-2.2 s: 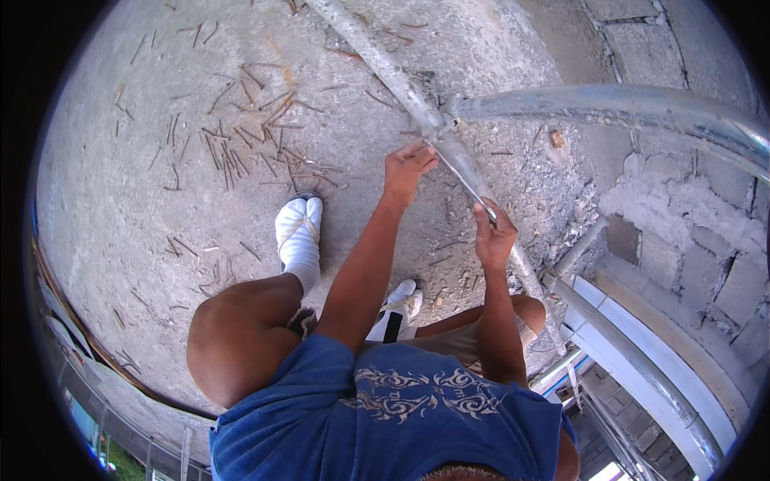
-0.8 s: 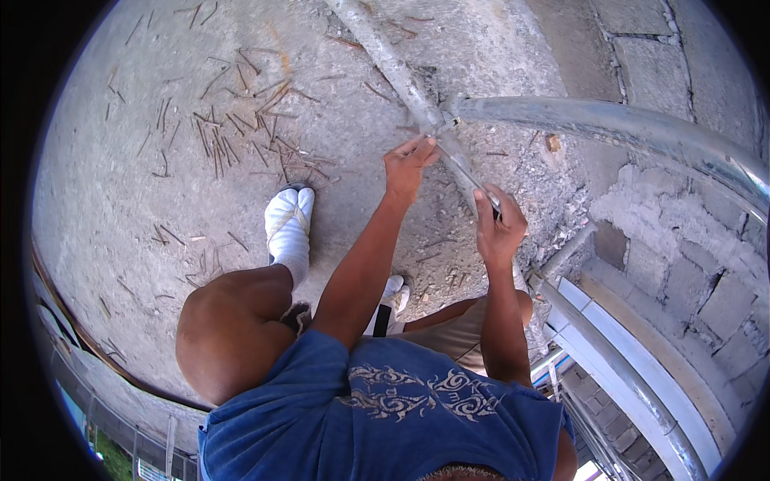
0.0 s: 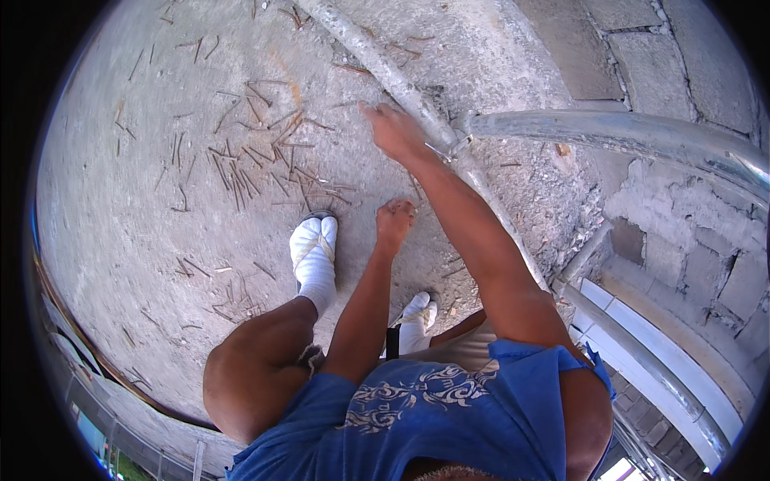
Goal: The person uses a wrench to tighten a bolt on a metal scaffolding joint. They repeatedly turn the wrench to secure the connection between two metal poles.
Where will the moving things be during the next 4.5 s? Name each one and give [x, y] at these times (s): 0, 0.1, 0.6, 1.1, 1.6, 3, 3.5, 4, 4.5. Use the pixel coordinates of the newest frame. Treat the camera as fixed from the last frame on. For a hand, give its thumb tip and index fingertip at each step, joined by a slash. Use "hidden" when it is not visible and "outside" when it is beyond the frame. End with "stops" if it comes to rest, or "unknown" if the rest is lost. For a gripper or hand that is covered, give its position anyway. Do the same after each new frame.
silver combination wrench: [403, 131] [406, 129] [407, 138] [414, 182] [489, 227] [468, 196] [468, 191] [464, 191] [482, 188]
left hand: [408, 202]/[411, 206] [407, 201]/[410, 205] [409, 197]/[411, 200] [418, 180]/[417, 175] [441, 159]/[433, 156] [443, 166]/[441, 160] [444, 162]/[442, 156] [445, 161]/[441, 155] [441, 155]/[444, 156]
right hand: [378, 123]/[367, 104] [378, 122]/[366, 102] [388, 131]/[380, 114] [407, 184]/[409, 171] [482, 223]/[475, 219] [482, 222]/[484, 212] [479, 219]/[480, 211] [469, 221]/[470, 217] [483, 195]/[490, 185]

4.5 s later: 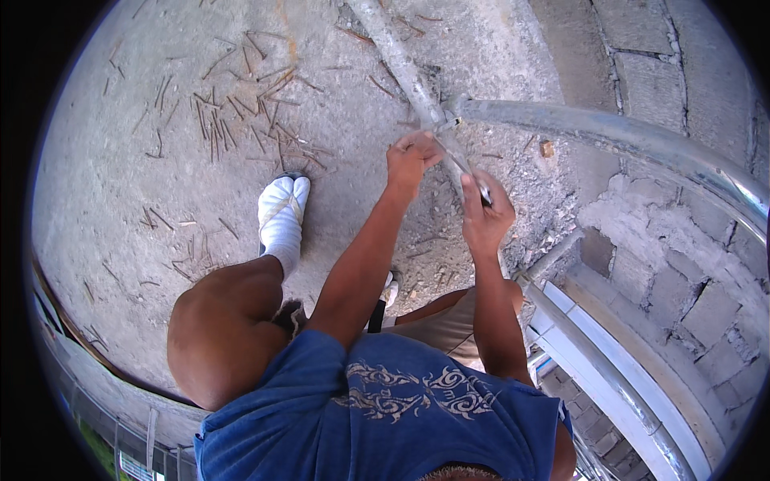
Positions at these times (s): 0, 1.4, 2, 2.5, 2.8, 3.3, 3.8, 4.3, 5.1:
silver combination wrench: [463, 171] [395, 112] [384, 104] [384, 98] [388, 108] [361, 126] [437, 184] [437, 173] [436, 168]
left hand: [426, 133]/[428, 135] [383, 162]/[384, 168] [394, 190]/[393, 181] [385, 147]/[389, 138] [427, 170]/[425, 172] [416, 165]/[422, 170] [402, 137]/[418, 146] [419, 131]/[423, 137] [420, 126]/[417, 128]
right hand: [464, 177]/[472, 168] [371, 103]/[372, 88] [361, 93]/[361, 83] [365, 96]/[368, 84] [372, 103]/[372, 100] [355, 121]/[358, 115] [448, 200]/[449, 193] [453, 208]/[449, 196] [446, 192]/[450, 192]

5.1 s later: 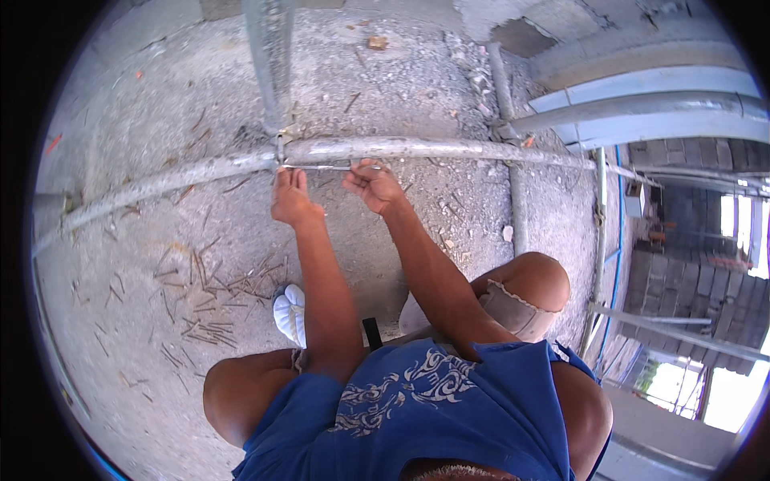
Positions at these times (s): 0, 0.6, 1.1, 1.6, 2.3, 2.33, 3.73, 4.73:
silver combination wrench: [330, 167] [330, 168] [335, 165] [237, 182] [260, 185] [258, 185] [255, 185] [238, 188]
left hand: [281, 168]/[285, 169] [279, 167]/[283, 168] [282, 168]/[286, 168] [295, 175]/[310, 174] [325, 174]/[343, 180] [327, 174]/[344, 179] [324, 175]/[332, 181] [325, 173]/[336, 177]
right hand: [358, 167]/[362, 162] [355, 166]/[370, 159] [358, 163]/[372, 155] [221, 199]/[214, 179] [249, 202]/[251, 201] [249, 201]/[251, 200] [251, 197]/[252, 195] [225, 199]/[230, 193]

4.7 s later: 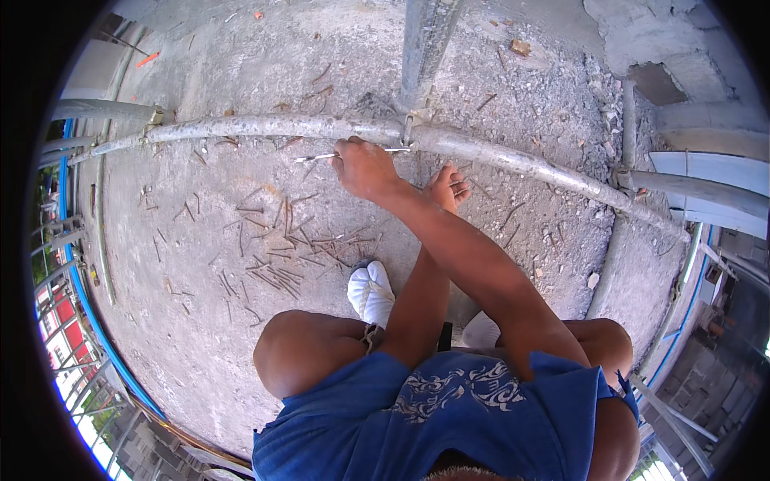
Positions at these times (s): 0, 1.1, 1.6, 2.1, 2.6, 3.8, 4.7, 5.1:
silver combination wrench: [353, 154] [375, 157] [463, 174] [447, 165] [457, 153] [377, 159] [450, 172] [447, 165]
left hand: [443, 164]/[453, 170] [410, 170]/[428, 164] [416, 160]/[425, 158] [415, 154]/[414, 152] [415, 152]/[420, 149] [421, 166]/[434, 164] [393, 162]/[404, 163] [403, 152]/[405, 149]
right hand: [335, 161]/[342, 156] [347, 171]/[346, 153] [487, 165]/[475, 174] [477, 164]/[464, 168] [456, 148]/[447, 151] [359, 169]/[347, 163] [473, 166]/[462, 169] [480, 169]/[470, 167]

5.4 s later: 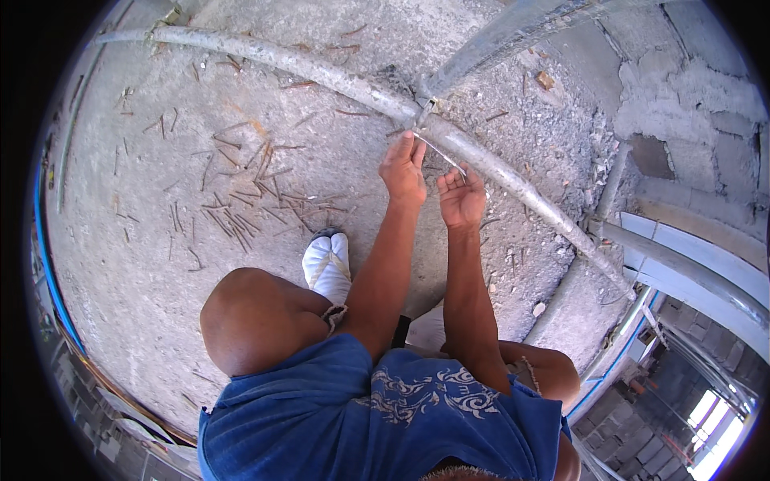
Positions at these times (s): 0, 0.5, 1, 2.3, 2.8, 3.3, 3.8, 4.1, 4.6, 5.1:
silver combination wrench: [446, 158] [450, 159] [427, 131] [361, 125] [375, 130] stops
left hand: [406, 134]/[407, 133] [410, 135]/[406, 132] [420, 159]/[428, 160] [442, 164]/[442, 175] [439, 163]/[439, 170] [447, 165]/[447, 172] [415, 154]/[419, 153] [426, 155]/[429, 154] [428, 156]/[431, 152] [383, 143]/[386, 138]
right hand: [472, 170]/[463, 165] [479, 167]/[463, 164] [404, 121]/[417, 118] [344, 130]/[326, 111] [351, 138]/[347, 124] [355, 133]/[353, 122] [352, 139]/[350, 132] [356, 136]/[356, 129] [362, 138]/[362, 132] [344, 137]/[345, 130]

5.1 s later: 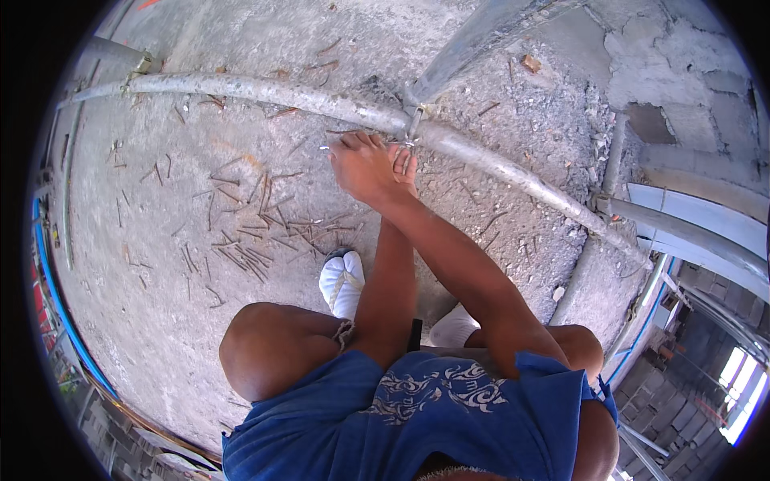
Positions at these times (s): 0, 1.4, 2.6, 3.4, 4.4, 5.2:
silver combination wrench: [368, 146] [359, 142] [351, 141] [331, 131] [328, 187] [432, 191]
left hand: [379, 155]/[381, 149] [327, 142]/[351, 133] [331, 140]/[334, 139] [317, 138]/[313, 127] [321, 191]/[316, 183] [411, 192]/[414, 173]
right hand: [338, 158]/[338, 151] [429, 174]/[425, 172] [430, 166]/[424, 166] [420, 164]/[413, 163] [434, 178]/[427, 177] [459, 190]/[451, 199]

